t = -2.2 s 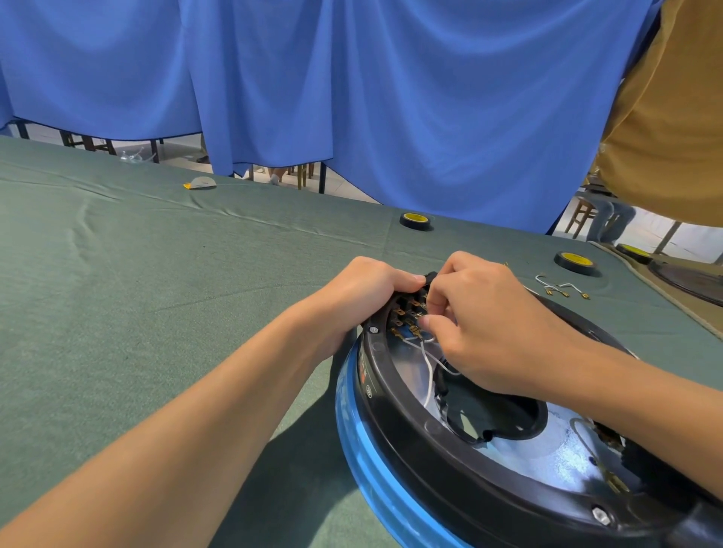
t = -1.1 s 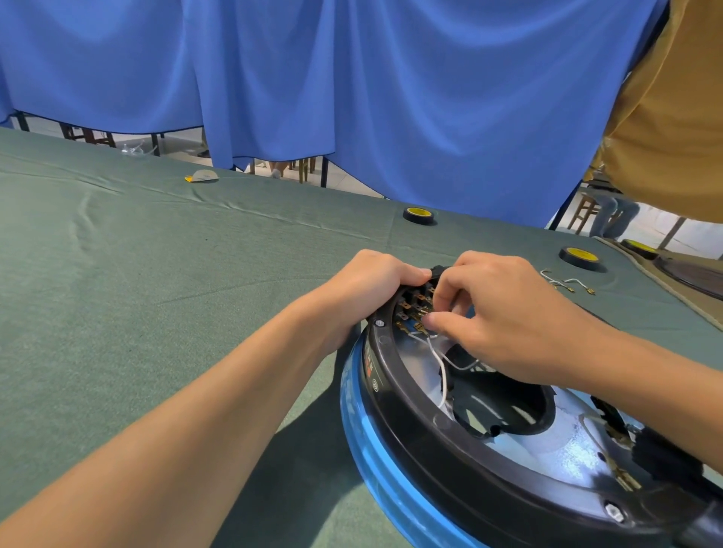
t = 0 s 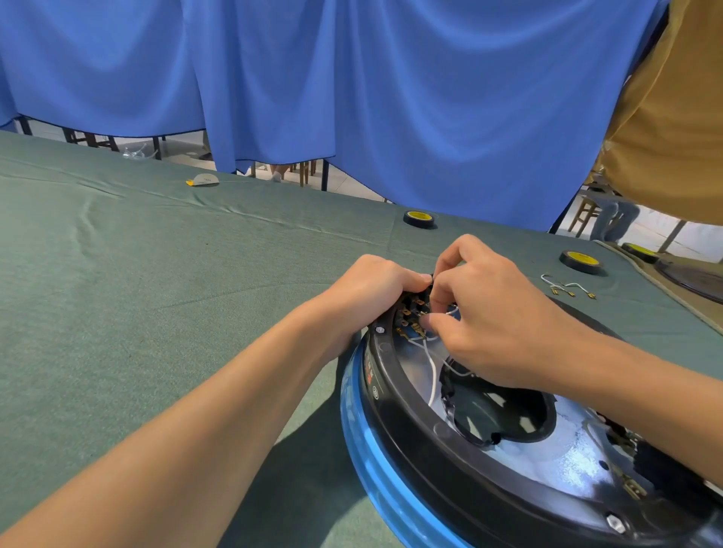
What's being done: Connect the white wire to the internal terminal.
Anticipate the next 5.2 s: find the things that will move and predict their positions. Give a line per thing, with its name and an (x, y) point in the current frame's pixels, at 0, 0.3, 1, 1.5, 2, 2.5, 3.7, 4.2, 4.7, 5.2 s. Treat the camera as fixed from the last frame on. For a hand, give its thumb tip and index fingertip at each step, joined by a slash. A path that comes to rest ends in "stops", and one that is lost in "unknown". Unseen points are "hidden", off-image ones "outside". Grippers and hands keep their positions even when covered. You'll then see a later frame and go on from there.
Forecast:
branched white wire harness: (454, 371) (455, 373) (457, 374) (453, 373) (432, 383) (459, 375) (454, 387) (446, 387) (459, 377) (465, 377)
left hand: (430, 285)/(430, 299) (429, 277)/(429, 303) (409, 294)/(417, 289) (411, 293)/(422, 299) (406, 295)/(426, 320) (407, 293)/(419, 316) (405, 293)/(425, 306) (405, 290)/(413, 281) (408, 294)/(420, 316) (404, 296)/(439, 291)
right hand: (416, 312)/(435, 324) (417, 314)/(433, 327) (424, 310)/(429, 326) (419, 305)/(427, 317) (407, 327)/(419, 326) (412, 332)/(420, 348) (413, 323)/(415, 341) (419, 322)/(417, 345) (426, 324)/(423, 344) (442, 314)/(422, 320)

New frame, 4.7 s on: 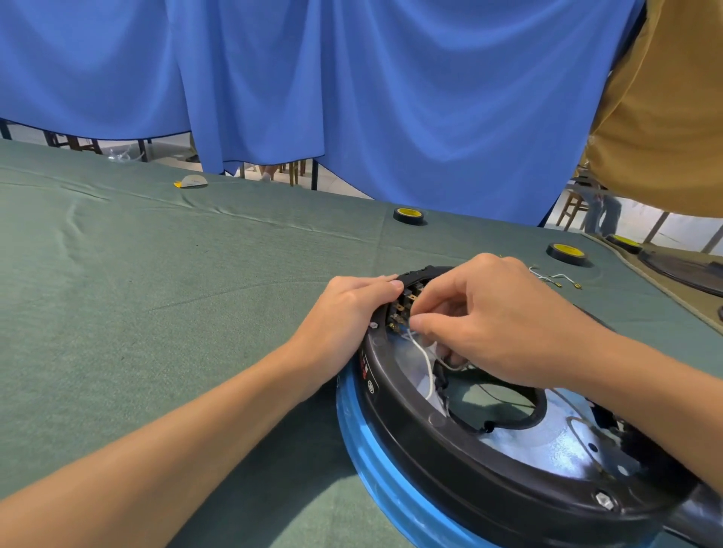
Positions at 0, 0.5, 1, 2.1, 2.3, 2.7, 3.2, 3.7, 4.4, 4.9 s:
round black and blue appliance base: (508, 416) (500, 414) (486, 407) (433, 363) (434, 363) (439, 364) (443, 364) (445, 362) (484, 353) (484, 353)
branched white wire harness: (450, 367) (453, 368) (451, 325) stops
long white wire: (520, 274) (520, 274) (520, 274) (520, 274) (520, 274) (526, 280) (528, 283) (529, 233) (495, 188) (557, 251)
left hand: (398, 289)/(411, 310) (395, 291)/(428, 285) (388, 287)/(411, 271) (416, 260)/(434, 241) (416, 261)/(432, 243) (416, 260)/(433, 244) (419, 251)/(429, 243) (410, 231)/(416, 225) (472, 171)/(479, 153) (439, 189)/(440, 188)
right hand: (416, 317)/(413, 336) (432, 307)/(413, 313) (515, 303)/(509, 307) (548, 295)/(507, 285) (555, 296)/(517, 292) (532, 293)/(536, 307) (547, 290)/(542, 296) (548, 235)/(544, 246) (506, 199)/(501, 208) (503, 184)/(494, 200)

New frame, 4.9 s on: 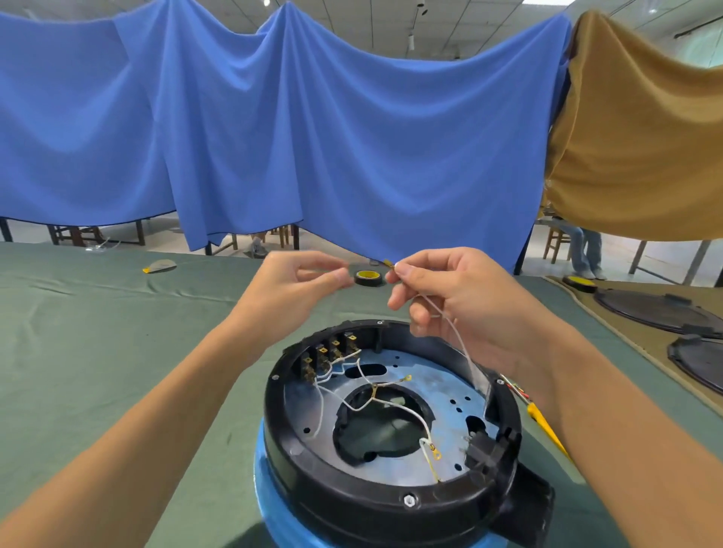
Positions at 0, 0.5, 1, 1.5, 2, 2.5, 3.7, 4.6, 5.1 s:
round black and blue appliance base: (390, 435) (384, 444) (374, 460) (378, 459) (382, 458) (383, 460) (386, 455) (393, 453) (392, 454)
long white wire: (452, 324) (411, 408) (425, 435) (422, 451) (415, 456) (354, 439) (344, 418) stops
short white wire with brass terminals: (485, 326) (485, 326) (485, 326) (485, 326) (485, 326) (485, 326) hidden (485, 345) (436, 288)
left hand: (349, 271)/(353, 269) (306, 324)/(323, 334) (309, 340)/(331, 349) (305, 339)/(326, 356) (304, 339)/(328, 349) (310, 343)/(333, 333) stops
right hand: (393, 268)/(385, 284) (350, 333)/(347, 352) (331, 356)/(342, 373) (326, 357)/(332, 376) (320, 353)/(326, 368) (322, 357)/(325, 372) (483, 331)/(475, 337) (495, 341)/(472, 343) (453, 297)/(410, 285)

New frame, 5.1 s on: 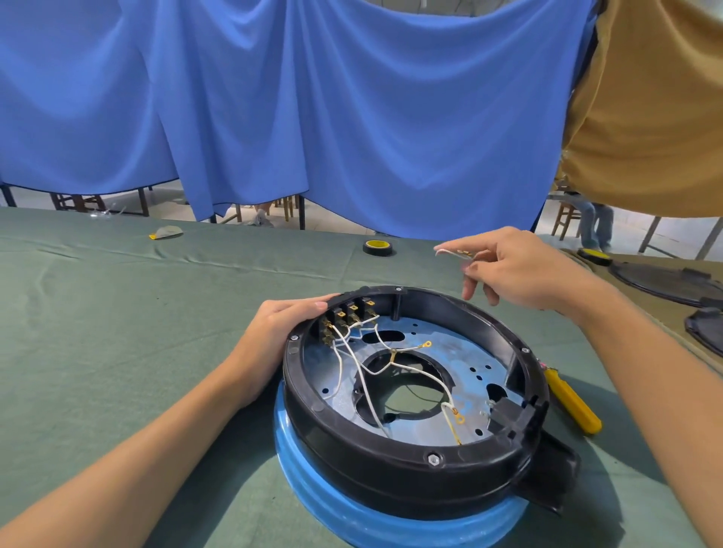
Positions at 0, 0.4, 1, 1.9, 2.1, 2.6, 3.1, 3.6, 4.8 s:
short white wire with brass terminals: (454, 253) (388, 310) (385, 321) (373, 328) (372, 332) (393, 310) (387, 318) (378, 327) (373, 332)
left hand: (325, 304)/(350, 293) (324, 306)/(351, 296) (326, 305)/(352, 293) (325, 309)/(345, 304) (327, 308)/(343, 302) (332, 308)/(344, 302) (331, 310)/(345, 302) (332, 307)/(342, 315) (330, 305)/(343, 306)
right hand: (471, 263)/(427, 249) (443, 286)/(416, 304) (391, 307)/(385, 305) (370, 325)/(375, 329) (370, 317)/(391, 331) (357, 320)/(366, 328) (351, 320)/(351, 320) (344, 328)/(345, 323) (336, 327)/(333, 327)

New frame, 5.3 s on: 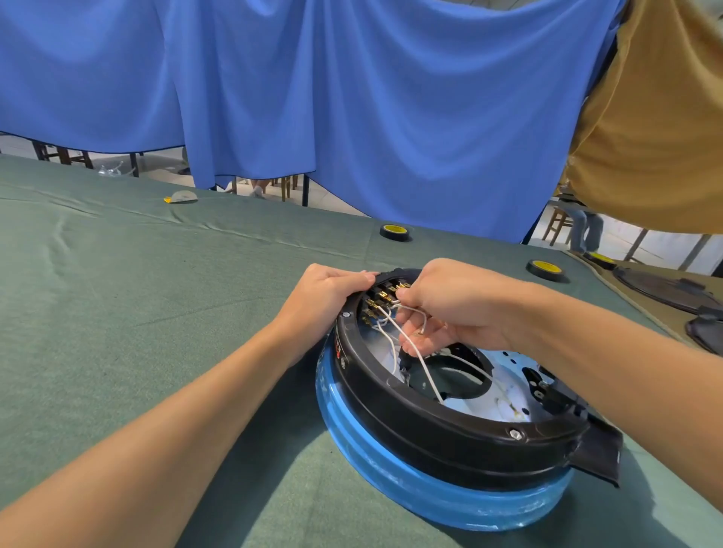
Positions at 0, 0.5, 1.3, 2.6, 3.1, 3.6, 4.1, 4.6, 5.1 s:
round black and blue appliance base: (450, 395) (452, 399) (458, 397) (456, 398) (451, 398) (451, 399) (439, 392) (439, 373) (443, 376)
short white wire with brass terminals: (418, 312) (403, 303) (417, 311) (414, 311) (408, 311) (414, 311) (433, 300) stops
short white wire with brass terminals: (543, 292) (543, 292) (543, 292) (543, 292) (543, 292) (540, 292) (538, 291) (537, 291) (533, 305)
left hand: (372, 279)/(387, 281) (372, 278)/(382, 281) (372, 278)/(383, 280) (371, 279)/(389, 278) (369, 281)/(386, 279) (368, 285)/(388, 279) (408, 273)/(417, 273) (428, 269)/(444, 264) (426, 270)/(442, 266)
right hand: (399, 293)/(399, 322) (396, 297)/(395, 301) (413, 302)/(410, 305) (413, 286)/(406, 299) (402, 281)/(401, 292) (409, 280)/(408, 297) (523, 262)/(512, 271) (553, 310)/(545, 315) (546, 300)/(532, 300)

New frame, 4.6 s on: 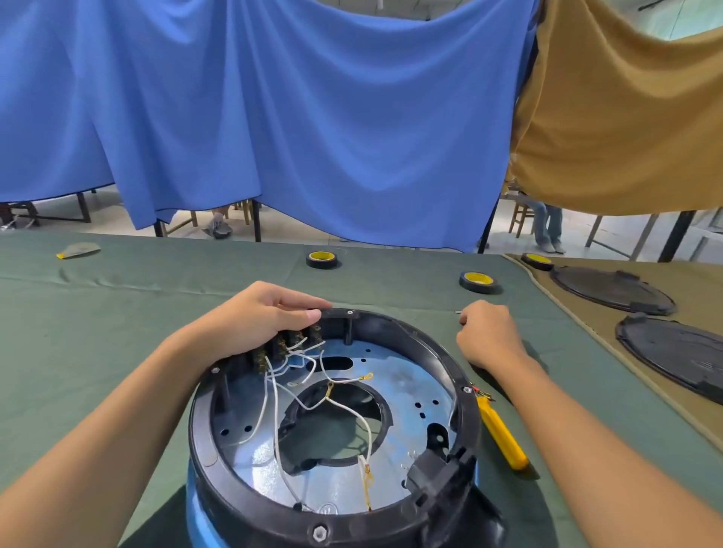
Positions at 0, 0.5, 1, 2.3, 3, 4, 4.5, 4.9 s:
round black and blue appliance base: (336, 438) (341, 440) (354, 440) (364, 444) stops
short white wire with brass terminals: (460, 313) (459, 328) (413, 302) (316, 348) (341, 340) (318, 349) (317, 361) (318, 361)
left hand: (319, 314)/(336, 307) (318, 315)/(332, 310) (320, 313)/(329, 310) (314, 313)/(310, 321) stops
right hand: (478, 331)/(469, 339) (471, 321)/(458, 322) (419, 272)/(402, 284) (330, 337)/(319, 342) (329, 326)/(325, 334) (335, 336)/(326, 343) (325, 326)/(321, 338) (326, 325)/(325, 344)

